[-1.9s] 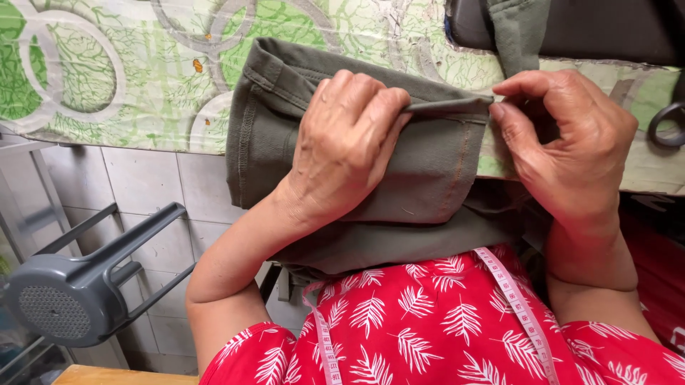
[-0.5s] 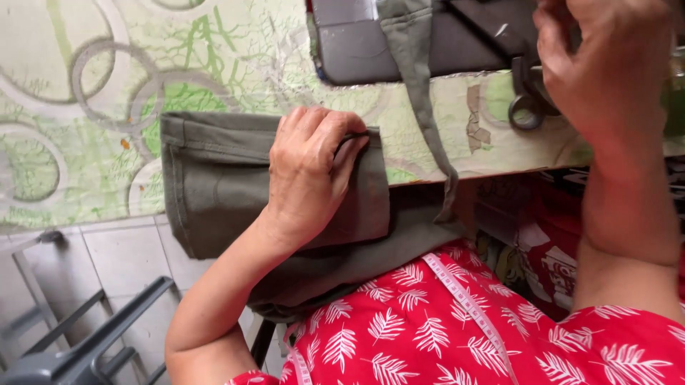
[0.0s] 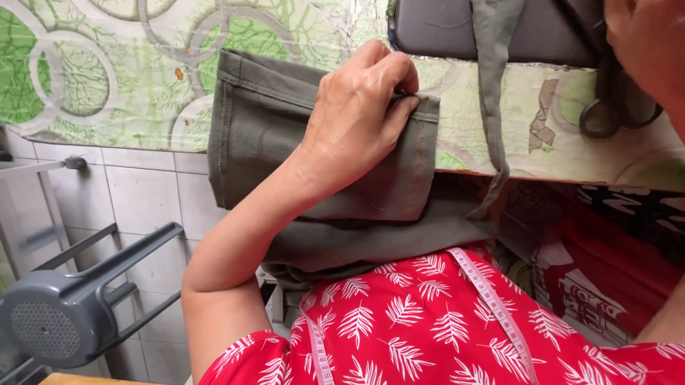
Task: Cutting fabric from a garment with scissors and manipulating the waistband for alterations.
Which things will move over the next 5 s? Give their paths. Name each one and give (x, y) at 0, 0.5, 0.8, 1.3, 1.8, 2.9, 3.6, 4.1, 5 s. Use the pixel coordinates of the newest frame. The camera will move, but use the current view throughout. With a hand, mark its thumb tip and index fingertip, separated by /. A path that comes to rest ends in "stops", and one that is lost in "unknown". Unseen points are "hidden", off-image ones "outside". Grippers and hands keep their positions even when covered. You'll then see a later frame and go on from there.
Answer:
olive green trousers: (359, 198) (351, 198) (349, 207) (337, 199) (336, 200) (338, 194) (325, 211) (323, 210) (297, 202)
blue thread snips: hidden hidden (488, 95) (440, 109) (433, 106) (455, 118) hidden hidden (468, 148)
left hand: (408, 99)/(403, 90) (413, 111)/(403, 93) (412, 98)/(406, 98) (403, 121)/(409, 113) (400, 122)/(407, 114) (393, 129)/(398, 125) (349, 193)/(344, 170) (306, 166)/(301, 168) (344, 220)/(350, 224)
right hand: (631, 8)/(633, 5) outside/(614, 48) (480, 107)/(480, 92) (479, 97)/(475, 115) (451, 104)/(458, 107) (435, 142)/(441, 127) (430, 114)/(388, 86) (356, 145)/(361, 125) (384, 184)/(381, 185)

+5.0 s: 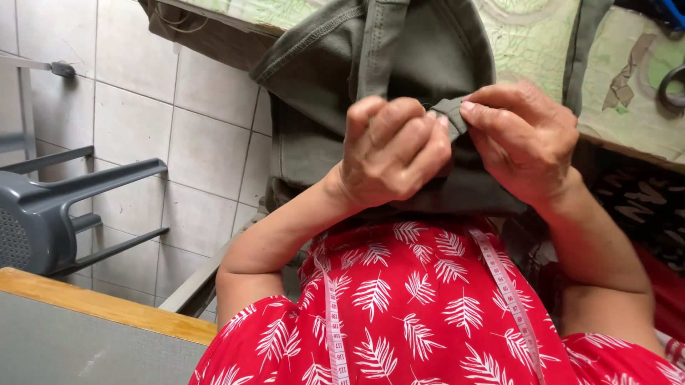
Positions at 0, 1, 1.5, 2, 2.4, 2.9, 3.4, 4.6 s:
olive green trousers: (375, 107) (383, 116) (376, 124) (383, 126) (387, 178) (406, 180) (403, 182) (413, 180)
left hand: (444, 121)/(439, 134) (447, 153)/(446, 162) (479, 172)/(473, 174) (494, 175)/(499, 166) (487, 124)/(498, 107) (478, 155)/(486, 122) (471, 143)/(466, 142) (481, 139)/(474, 139)
right hand: (470, 111)/(465, 112) (484, 132)/(487, 120) (505, 122)/(498, 128) (512, 142)/(507, 130) (480, 140)/(473, 135) (489, 134)/(488, 127) (479, 138)/(477, 135) (484, 141)/(482, 133)

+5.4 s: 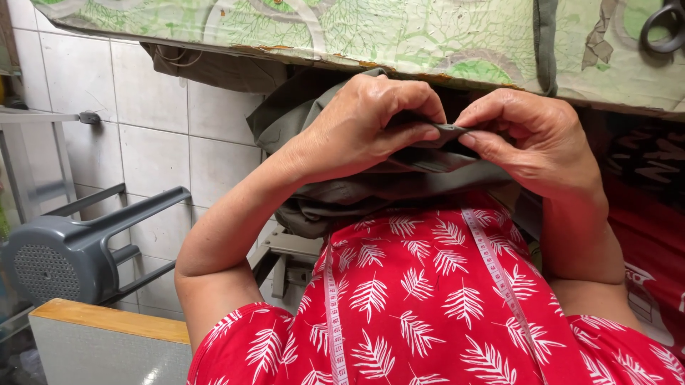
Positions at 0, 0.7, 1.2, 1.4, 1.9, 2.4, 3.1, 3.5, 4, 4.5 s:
olive green trousers: (385, 171) (371, 158) (355, 150) (350, 146) (345, 147) stops

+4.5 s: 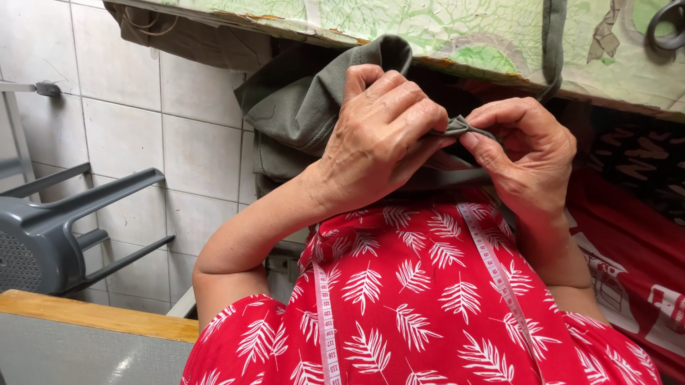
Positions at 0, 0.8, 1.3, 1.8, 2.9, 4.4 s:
olive green trousers: (337, 134) (371, 139) (400, 112) (372, 110) (399, 137) (397, 122)
left hand: (457, 129)/(439, 125) (463, 123)/(456, 117) outside unknown
right hand: (465, 130)/(474, 123) (457, 133)/(463, 124) outside (463, 107)/(448, 117) (488, 64)/(473, 64) (545, 14)/(525, 10)

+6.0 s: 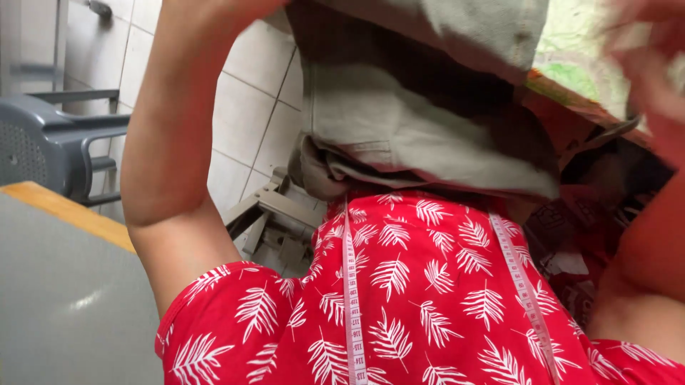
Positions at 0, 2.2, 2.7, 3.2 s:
olive green trousers: (428, 107) (391, 79) (493, 35) (497, 77)
left hand: (344, 60)/(335, 46) outside unknown
right hand: (617, 47)/(606, 53) (398, 42)/outside outside outside

